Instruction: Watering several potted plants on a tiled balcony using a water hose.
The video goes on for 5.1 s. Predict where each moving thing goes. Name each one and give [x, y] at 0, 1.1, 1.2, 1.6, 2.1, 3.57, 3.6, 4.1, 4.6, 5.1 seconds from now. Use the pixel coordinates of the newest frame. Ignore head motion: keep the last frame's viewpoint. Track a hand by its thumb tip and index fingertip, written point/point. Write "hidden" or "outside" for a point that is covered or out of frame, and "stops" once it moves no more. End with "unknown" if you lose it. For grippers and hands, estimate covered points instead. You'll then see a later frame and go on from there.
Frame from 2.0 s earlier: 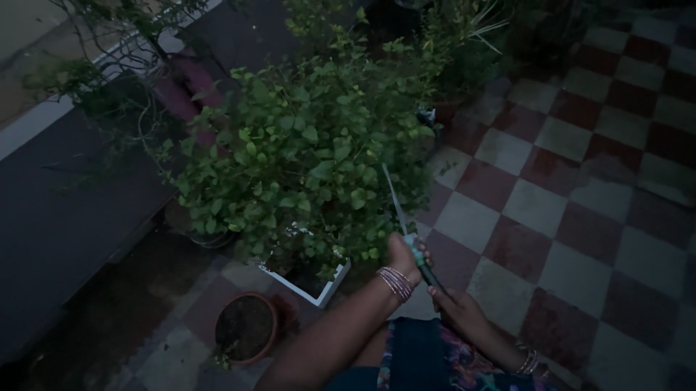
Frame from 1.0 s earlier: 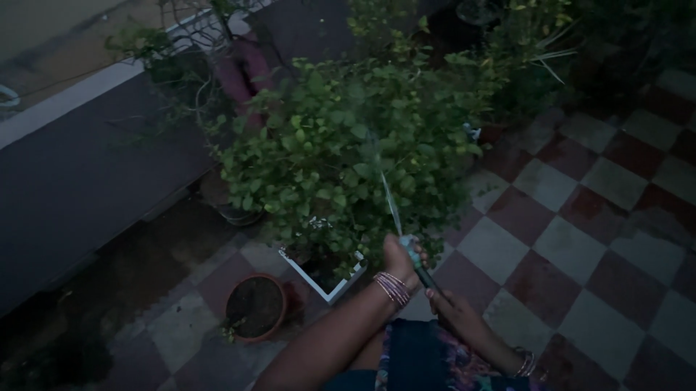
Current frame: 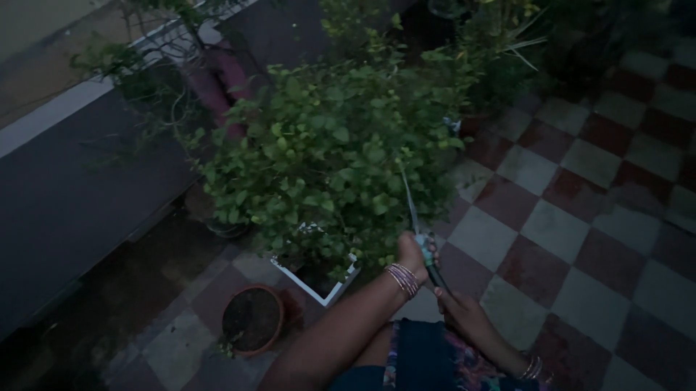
green garden hose with nozzle: [432, 268] [450, 283] [455, 286] [458, 293] [454, 300] [411, 293] [410, 292] [387, 279] [392, 271] [373, 266]
left hand: [414, 231]/[429, 240] [415, 250]/[441, 257] [422, 254]/[446, 260] [423, 265]/[446, 269] [423, 275]/[441, 278] [370, 269]/[393, 269] [366, 268]/[391, 269] [349, 255]/[371, 255] [355, 242]/[377, 244] [340, 238]/[358, 238]
right hand: [440, 290]/[443, 310] [463, 300]/[470, 323] [467, 304]/[476, 324] [473, 312]/[484, 332] [470, 317]/[482, 338] [427, 312]/[441, 326] [425, 311]/[438, 325] [402, 297]/[415, 311] [405, 288]/[415, 306] [388, 282]/[395, 296]

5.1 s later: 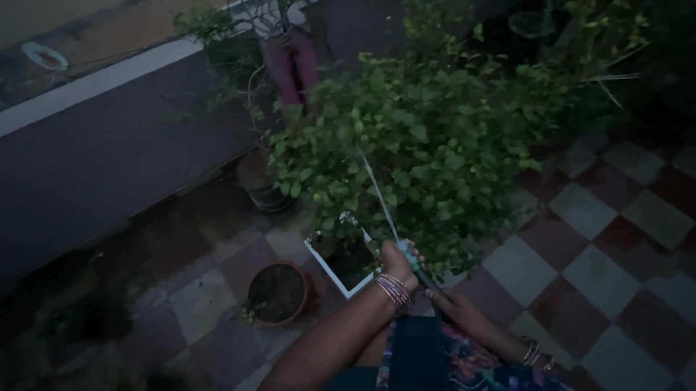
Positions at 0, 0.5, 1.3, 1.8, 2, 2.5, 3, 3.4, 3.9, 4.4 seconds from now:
green garden hose with nozzle: [420, 274] [420, 278] [448, 292] [450, 296] [458, 298] [482, 310] [488, 314] [481, 314] [476, 312] [484, 318]
left hand: [392, 239]/[410, 244] [393, 243]/[411, 248] [425, 249]/[443, 259] [426, 254]/[446, 266] [436, 256]/[454, 267] [460, 264]/[481, 279] [469, 267]/[489, 284] [461, 268]/[477, 282] [450, 274]/[471, 281] [453, 279]/[470, 283]
right hand: [431, 293]/[435, 308] [431, 299]/[441, 319] [455, 314]/[456, 336] [456, 318]/[462, 340] [463, 321]/[470, 346] [486, 332]/[490, 359] [489, 337]/[492, 362] [489, 336]/[489, 359] [487, 334]/[494, 357] [497, 339]/[507, 364]

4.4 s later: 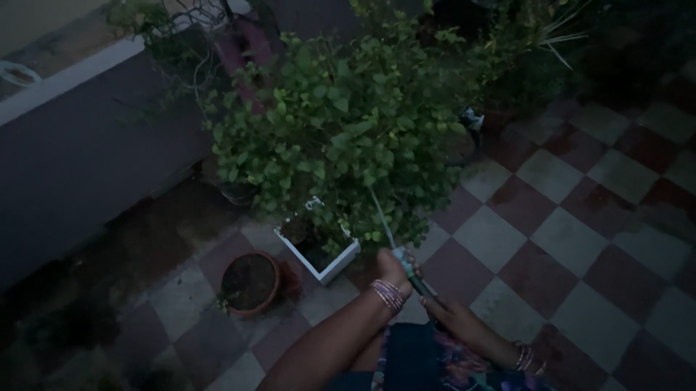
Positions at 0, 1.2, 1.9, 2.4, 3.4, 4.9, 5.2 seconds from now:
green garden hose with nozzle: [415, 281] [383, 286] [364, 304] [354, 306] [342, 312] [354, 313] [353, 318]
left hand: [389, 247]/[405, 249] [359, 250]/[375, 258] [348, 263]/[360, 272] [340, 266]/[356, 273] [333, 267]/[339, 268] [341, 274]/[352, 287] [348, 278]/[355, 289]
right hand: [424, 299]/[436, 322] [390, 306]/[399, 325] [365, 325]/[376, 351] [351, 326]/[353, 347] [337, 332]/[335, 353] [353, 335]/[356, 360] [351, 339]/[348, 361]

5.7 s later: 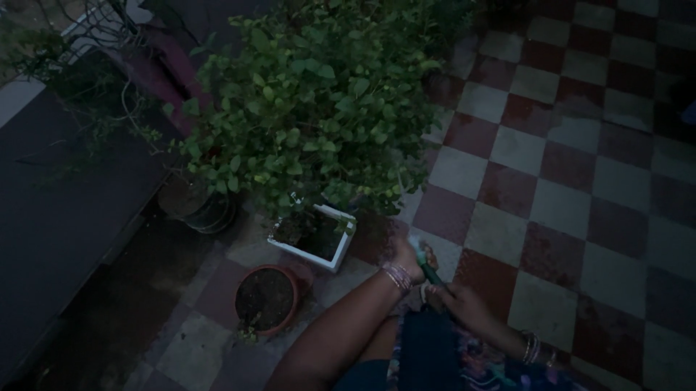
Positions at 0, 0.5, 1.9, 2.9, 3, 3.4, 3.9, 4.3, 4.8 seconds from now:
green garden hose with nozzle: [428, 269] [409, 276] [385, 264] [373, 267] [372, 265] [382, 255] [392, 249] [400, 241] [417, 232]
left hand: [403, 233]/[423, 243] [378, 252]/[398, 254] [344, 241]/[367, 240] [339, 246]/[354, 243] [338, 241]/[354, 239] [346, 223]/[366, 227] [358, 216]/[377, 221] [372, 211]/[389, 216] [390, 198]/[409, 207]
right hand: [435, 288]/[434, 302] [420, 290]/[425, 306] [399, 280]/[411, 295] [386, 281]/[398, 296] [387, 279]/[397, 295] [397, 269]/[408, 285] [403, 264]/[411, 281] [413, 256]/[423, 273] [429, 253]/[438, 269]

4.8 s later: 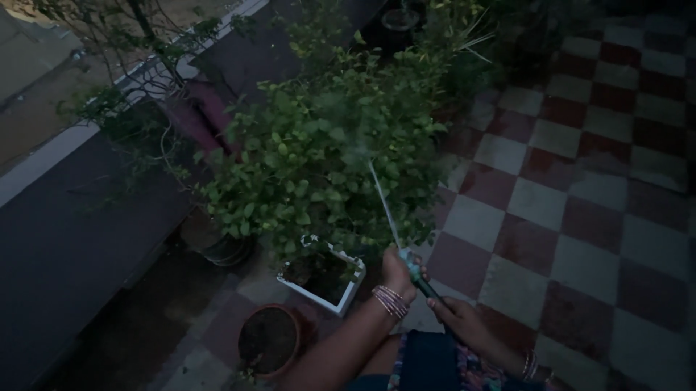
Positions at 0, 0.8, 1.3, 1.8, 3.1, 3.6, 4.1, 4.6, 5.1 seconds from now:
green garden hose with nozzle: [420, 281] [420, 278] [444, 267] [468, 255] [431, 267] [425, 265] [406, 279] [401, 276] [394, 281]
left hand: [394, 245]/[412, 255] [387, 250]/[401, 254] [411, 235]/[429, 240] [440, 220]/[458, 227] [396, 237]/[415, 238] [390, 233]/[412, 235] [373, 255]/[389, 255] [364, 246]/[383, 248] [356, 254]/[373, 259]
right hand: [432, 304]/[440, 322] [435, 294]/[445, 309] [455, 283]/[466, 301] [478, 273]/[486, 290] [446, 282]/[457, 298] [438, 282]/[449, 298] [423, 293]/[438, 310] [417, 292]/[429, 307] [411, 294]/[424, 309]

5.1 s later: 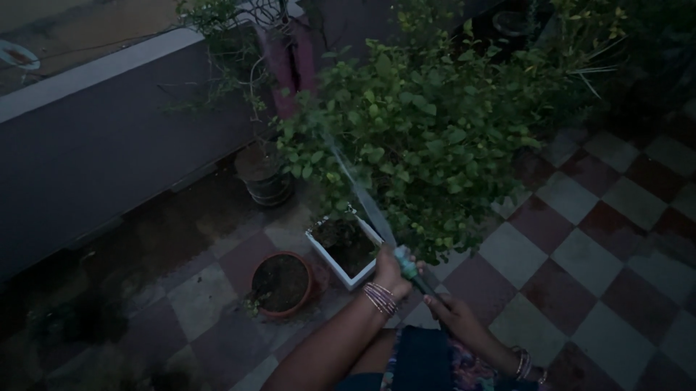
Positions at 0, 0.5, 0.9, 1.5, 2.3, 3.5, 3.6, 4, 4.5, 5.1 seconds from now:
green garden hose with nozzle: [416, 279] [429, 289] [448, 288] [451, 280] [448, 291] [452, 314] [459, 316] [477, 320] [494, 322] [526, 323]
left hand: [389, 240]/[404, 251] [398, 254]/[415, 264] [421, 256]/[441, 259] [427, 240]/[445, 249] [432, 245]/[448, 260] [441, 268]/[453, 282] [450, 269]/[461, 285] [471, 275]/[483, 290] [478, 275]/[494, 292] [492, 281]/[516, 295]
right hand: [429, 297]/[436, 316] [442, 306]/[452, 327] [458, 307]/[468, 332] [459, 303]/[466, 324] [451, 316]/[449, 334] [450, 338]/[448, 358] [458, 340]/[457, 362] [478, 344]/[472, 365] [498, 346]/[496, 367] [539, 345]/[537, 361]

